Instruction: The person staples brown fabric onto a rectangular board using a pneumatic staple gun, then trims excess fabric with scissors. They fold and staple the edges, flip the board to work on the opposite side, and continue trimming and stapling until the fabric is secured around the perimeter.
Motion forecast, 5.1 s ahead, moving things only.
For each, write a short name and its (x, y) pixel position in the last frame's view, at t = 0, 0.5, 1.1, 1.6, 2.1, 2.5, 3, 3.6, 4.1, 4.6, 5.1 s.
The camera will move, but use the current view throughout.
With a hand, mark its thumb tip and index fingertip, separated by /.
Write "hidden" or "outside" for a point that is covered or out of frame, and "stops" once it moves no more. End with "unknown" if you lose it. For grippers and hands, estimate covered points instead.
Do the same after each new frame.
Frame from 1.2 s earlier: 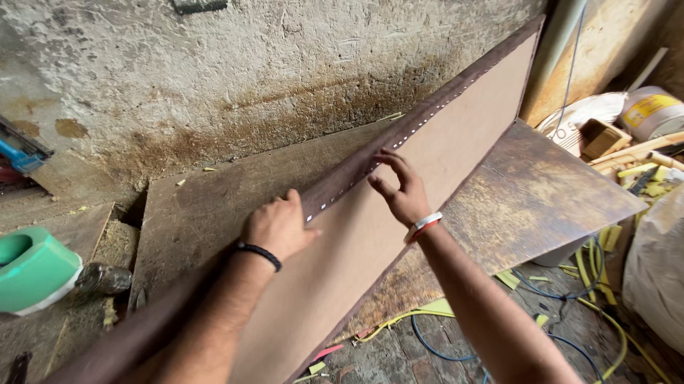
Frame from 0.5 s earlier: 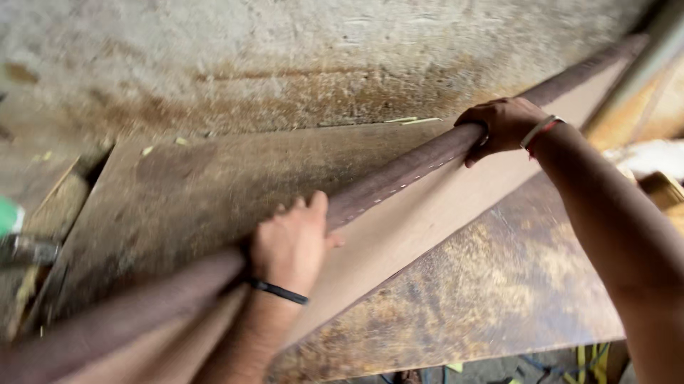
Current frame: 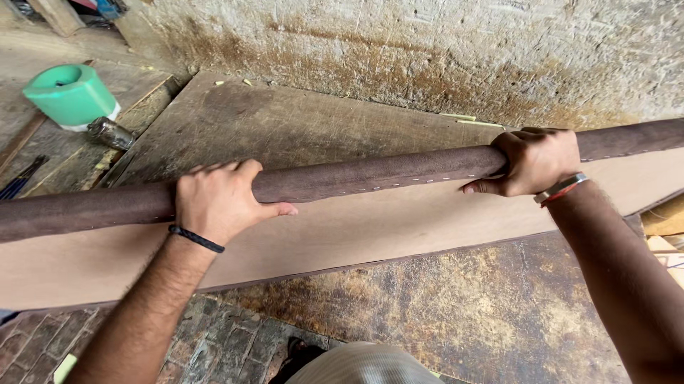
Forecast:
long board edged with brown fabric: (358, 219) (399, 250) (401, 242) (410, 260) (229, 237) stops
large metal scissors: hidden hidden hidden hidden hidden hidden (101, 202) (101, 202) (112, 195) (113, 208) (121, 190)
left hand: (294, 215)/(251, 173) (340, 229)/(298, 192) (368, 185)/(342, 169) (373, 209)/(358, 198) (338, 226)/(336, 219) (261, 278)/(261, 275) (182, 289)/(189, 286) (132, 279)/(140, 277) (137, 225)/(133, 219) (150, 219)/(157, 221) (167, 217)/(176, 224)
right hand: (464, 189)/(495, 149) (551, 206)/(573, 183) (473, 186)/(493, 167) (453, 206)/(474, 203) (420, 257)/(434, 240) (354, 257)/(355, 249) (257, 272)/(261, 264) (178, 247)/(187, 241) (155, 234)/(167, 232) (152, 244)/(161, 245) (142, 228)/(142, 235)

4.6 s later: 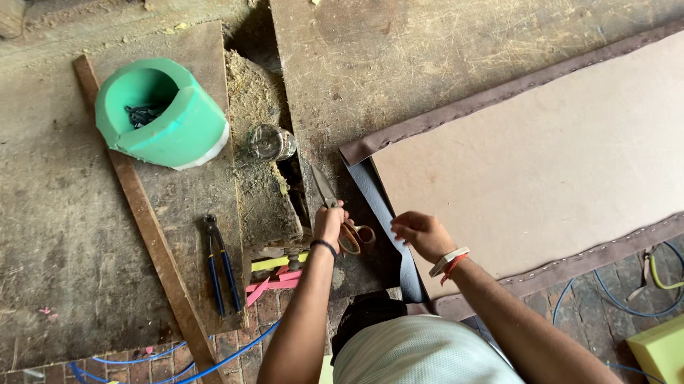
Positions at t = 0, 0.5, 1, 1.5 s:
large metal scissors: (338, 213) (395, 183) (400, 194) (390, 182)
left hand: (342, 205)/(344, 204) (401, 190)/(405, 194) (355, 147)/(355, 154) (353, 155)/(352, 159)
right hand: (394, 228)/(391, 224) (397, 216)/(393, 224) (410, 218)/(418, 243) (387, 210)/(403, 225)

